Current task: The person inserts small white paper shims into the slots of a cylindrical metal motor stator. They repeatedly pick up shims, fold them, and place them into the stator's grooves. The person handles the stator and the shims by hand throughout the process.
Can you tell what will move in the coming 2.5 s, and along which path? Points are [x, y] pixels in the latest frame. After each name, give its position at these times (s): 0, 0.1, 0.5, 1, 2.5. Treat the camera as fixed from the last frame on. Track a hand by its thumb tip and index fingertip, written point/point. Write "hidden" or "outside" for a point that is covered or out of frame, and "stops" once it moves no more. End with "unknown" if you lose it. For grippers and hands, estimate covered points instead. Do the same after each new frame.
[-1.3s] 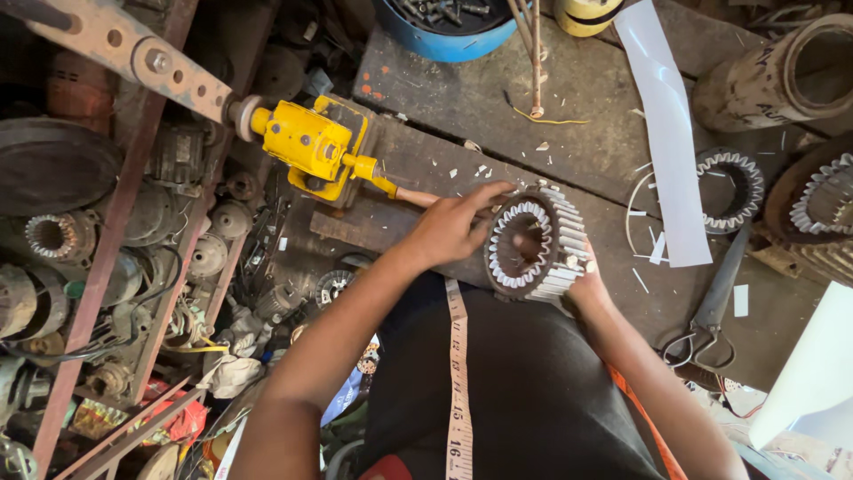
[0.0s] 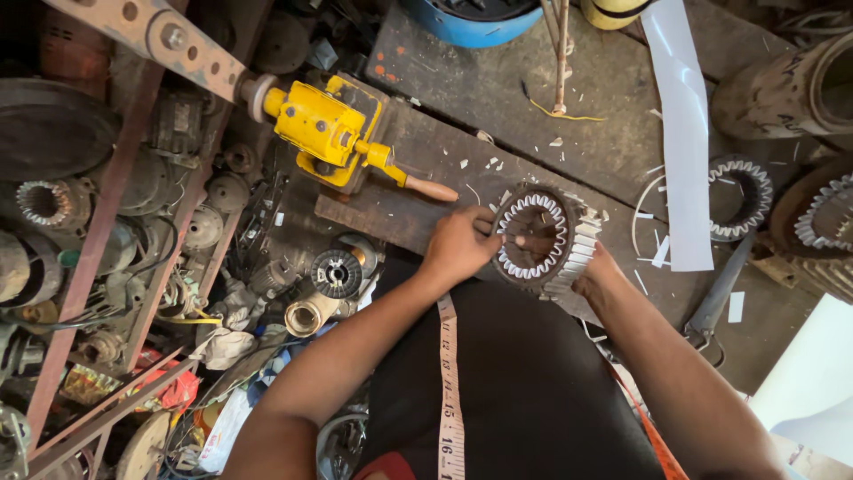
cylindrical metal motor stator with white paper shims: [546, 241] [543, 237] [538, 232] [538, 231] [593, 231]
left hand: [501, 238]/[494, 222] [500, 237]/[492, 220] [498, 233]/[490, 217] [491, 237]/[491, 216] [573, 293]/[569, 209]
right hand: [523, 244]/[528, 228] [524, 242]/[528, 228] [521, 236]/[520, 224] [526, 221]/[521, 213] [631, 206]/[611, 206]

